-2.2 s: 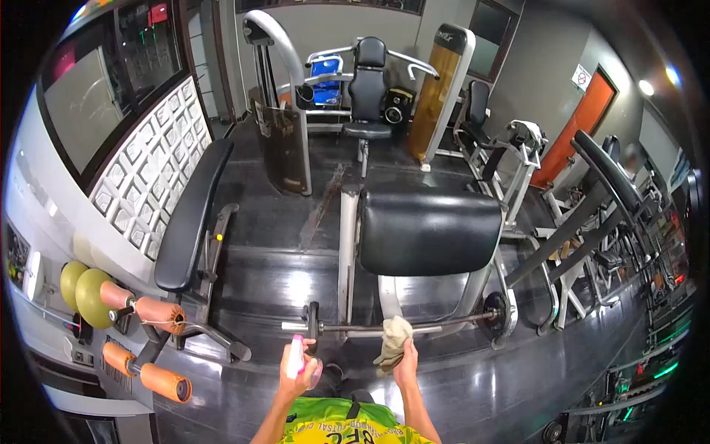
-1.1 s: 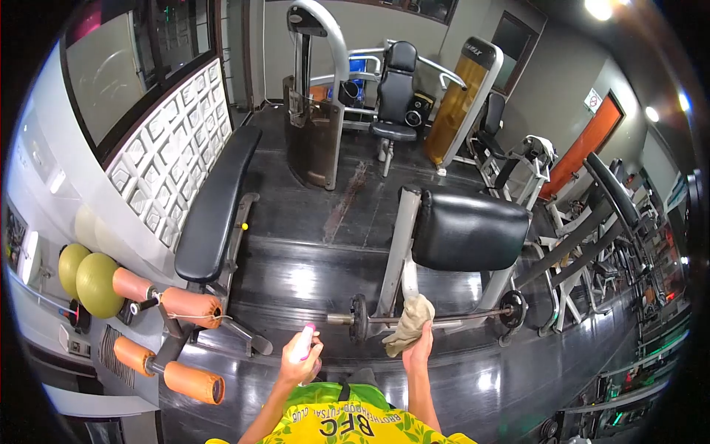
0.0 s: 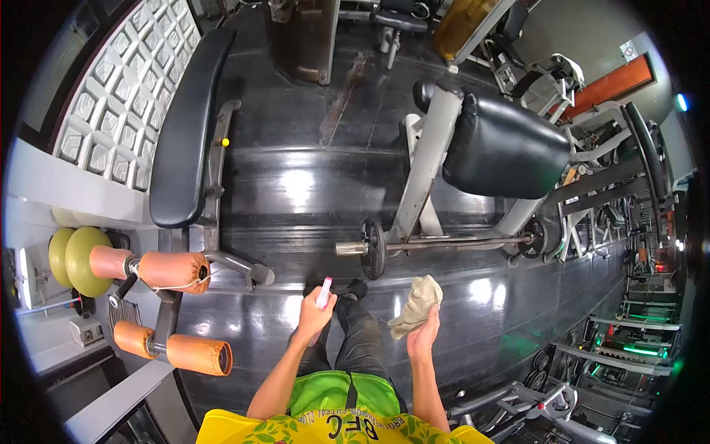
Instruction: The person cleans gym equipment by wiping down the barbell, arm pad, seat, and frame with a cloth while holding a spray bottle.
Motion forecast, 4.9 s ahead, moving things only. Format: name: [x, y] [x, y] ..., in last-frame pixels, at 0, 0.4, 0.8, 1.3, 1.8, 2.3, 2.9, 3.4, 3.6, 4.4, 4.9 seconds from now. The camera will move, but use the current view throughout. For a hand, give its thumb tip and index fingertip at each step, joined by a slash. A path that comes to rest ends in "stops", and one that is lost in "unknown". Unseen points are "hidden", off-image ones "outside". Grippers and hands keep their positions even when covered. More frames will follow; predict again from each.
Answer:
pink and white spray bottle: [323, 296] [333, 282] [328, 285] [308, 292] [301, 295] [306, 295] stops
beige cleaning cloth: [417, 305] [410, 298] [353, 239] [333, 255] [337, 252] [335, 236] [353, 241] [347, 252] [349, 239] [341, 244] [349, 275]
left hand: [335, 296]/[330, 300] [341, 281]/[337, 284] [338, 286]/[334, 285] [321, 292]/[317, 293] [312, 295]/[309, 294] [317, 296]/[315, 294] stops
right hand: [437, 305]/[428, 293] [427, 297]/[418, 288] [349, 254]/[349, 245] [336, 272]/[333, 262] [341, 269]/[339, 261] [342, 255]/[339, 247] [348, 255]/[352, 250] [344, 260]/[347, 257] [344, 251]/[348, 242] [340, 243]/[343, 241] [346, 283]/[348, 279]

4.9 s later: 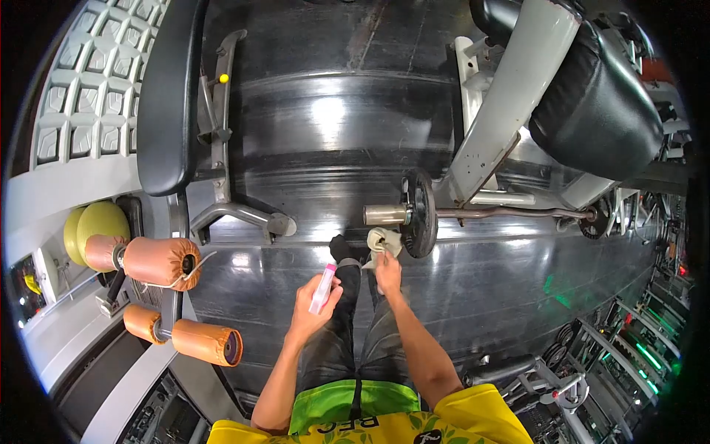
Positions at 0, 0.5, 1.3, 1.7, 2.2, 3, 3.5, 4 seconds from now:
pink and white spray bottle: [323, 290] [317, 298] [307, 313] [301, 314] [308, 305] [302, 303] [321, 300] [382, 299]
beige cleaning cloth: [383, 243] [372, 239] [371, 210] [367, 205] [361, 218] [381, 216] [373, 206] [427, 271]
left hand: [340, 290]/[337, 285] [334, 299]/[331, 293] [323, 305]/[320, 301] [315, 304]/[312, 299] [325, 297]/[321, 291] [321, 294]/[318, 290] [339, 293]/[336, 288] [405, 303]/[397, 292]
right hand: [379, 254]/[382, 248] [390, 233]/[380, 226] [365, 203]/[368, 203] [367, 199]/[373, 201] [365, 225]/[366, 218] [381, 233]/[383, 230] [375, 232]/[376, 220] [429, 286]/[430, 278]

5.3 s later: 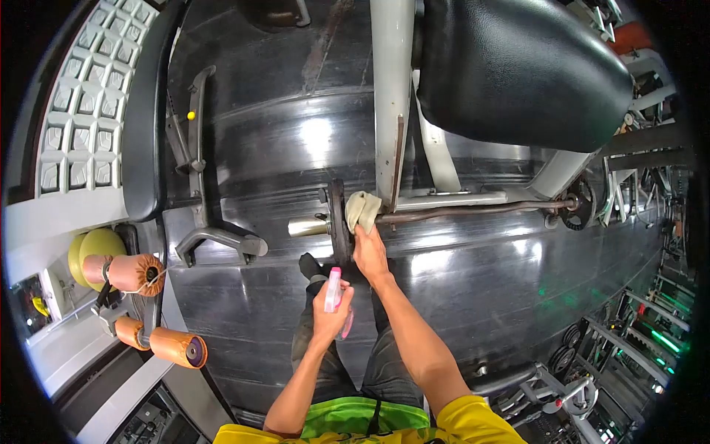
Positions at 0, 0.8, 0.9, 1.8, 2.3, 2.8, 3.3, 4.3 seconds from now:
pink and white spray bottle: [335, 295] [316, 295] [315, 295] [318, 296] [332, 297] [324, 298] [326, 297] [333, 300]
beige cleaning cloth: [362, 211] [360, 204] [360, 216] [368, 212] [396, 220] [436, 221] [404, 213] [449, 209]
left hand: [351, 288]/[347, 284] [332, 289]/[329, 285] [332, 289]/[327, 284] [336, 292]/[333, 287] [350, 292]/[346, 286] [342, 295]/[338, 289] [344, 294]/[340, 288] [354, 299]/[350, 294]
right hand: [358, 236]/[355, 226] [357, 228]/[357, 224] [358, 243]/[359, 237] [367, 238]/[366, 226] [416, 233]/[415, 230] [436, 234]/[440, 221] [402, 223]/[405, 202] [451, 210]/[443, 201]

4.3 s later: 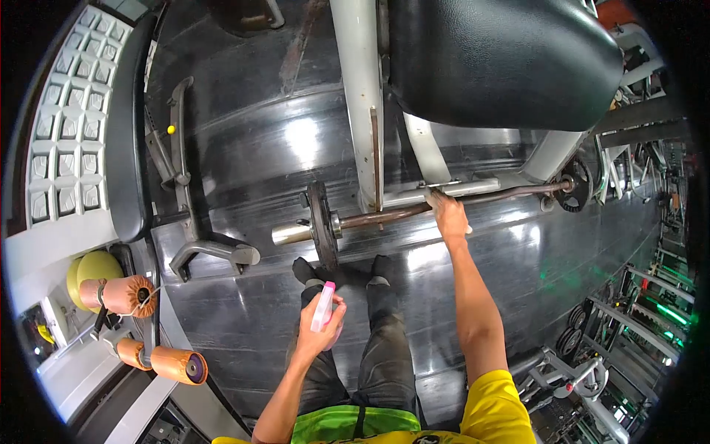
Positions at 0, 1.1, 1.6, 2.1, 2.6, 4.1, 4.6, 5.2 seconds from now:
pink and white spray bottle: [323, 309] [329, 306] [316, 310] [332, 308] [324, 310] [303, 316] [303, 313] [310, 310]
beige cleaning cloth: [439, 202] [418, 239] [396, 245] [379, 232] [393, 208] [343, 214] [337, 204] [358, 229]
left hand: [344, 307]/[340, 302] [349, 304]/[345, 300] [336, 308]/[331, 305] [352, 305]/[349, 301] [345, 307]/[340, 301] [324, 313]/[320, 307] [326, 312]/[323, 306] [333, 307]/[330, 303]
right hand: [442, 203]/[433, 194] [430, 226]/[431, 220] [410, 229]/[394, 228] [376, 238]/[380, 221] [377, 231]/[384, 208] [344, 240]/[337, 222] [338, 215]/[336, 208] [366, 234]/[366, 223]

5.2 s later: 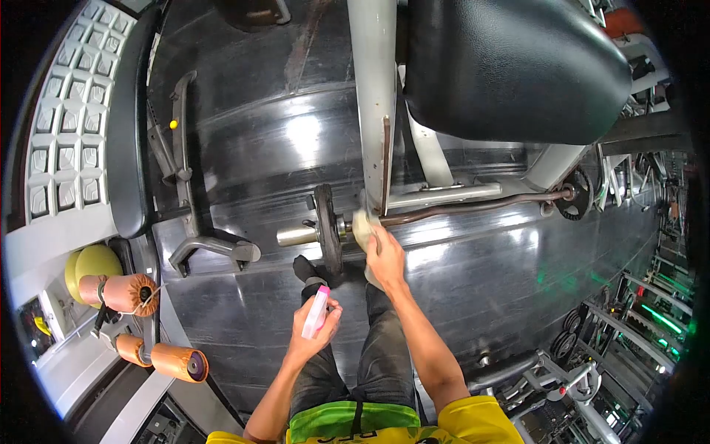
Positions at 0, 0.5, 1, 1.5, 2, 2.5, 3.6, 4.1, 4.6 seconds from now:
pink and white spray bottle: [316, 313] [329, 320] [309, 320] [322, 321] [359, 314] [386, 307] [377, 300] [416, 287] [436, 267]
beige cleaning cloth: [364, 233] [372, 227] [354, 232] [364, 248] [381, 220] [439, 219] [422, 207] [460, 265] [482, 284]
left hand: [339, 310]/[335, 306] [353, 319]/[349, 313] [331, 320]/[328, 313] [344, 319]/[341, 314] [380, 310]/[376, 303] [405, 303]/[402, 297] [399, 300]/[394, 292] [435, 296]/[427, 276] [454, 273]/[441, 266]
right hand: [371, 239]/[371, 227] [349, 221]/[352, 217] [367, 226]/[355, 222] [375, 239]/[369, 229] [397, 238]/[381, 222] [448, 238]/[437, 225] [419, 221]/[415, 212] [473, 263]/[471, 253] [494, 282]/[492, 272]

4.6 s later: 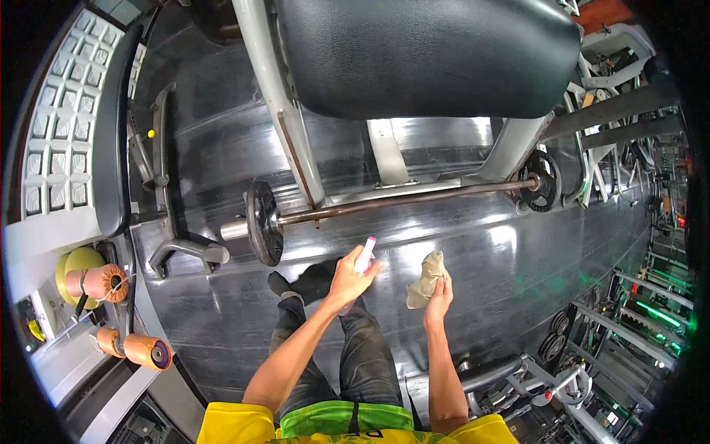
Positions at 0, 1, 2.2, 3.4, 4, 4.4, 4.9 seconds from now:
pink and white spray bottle: [364, 259] [330, 282] [315, 285] [313, 284] [359, 260] [405, 259] [467, 259]
beige cleaning cloth: [427, 280] [365, 206] [374, 208] [374, 233] [401, 266] [460, 273] [478, 278]
left hand: [382, 265]/[370, 258] [349, 283]/[343, 281] [330, 295]/[327, 286] [330, 292]/[329, 284] [376, 263]/[368, 261] [417, 262]/[410, 261] [477, 262]/[469, 261]
right hand: [441, 278]/[439, 268] [360, 229]/[354, 214] [360, 200]/[359, 202] [391, 223]/[387, 215] [413, 269]/[412, 257] [475, 280]/[475, 268] [492, 282]/[492, 270]

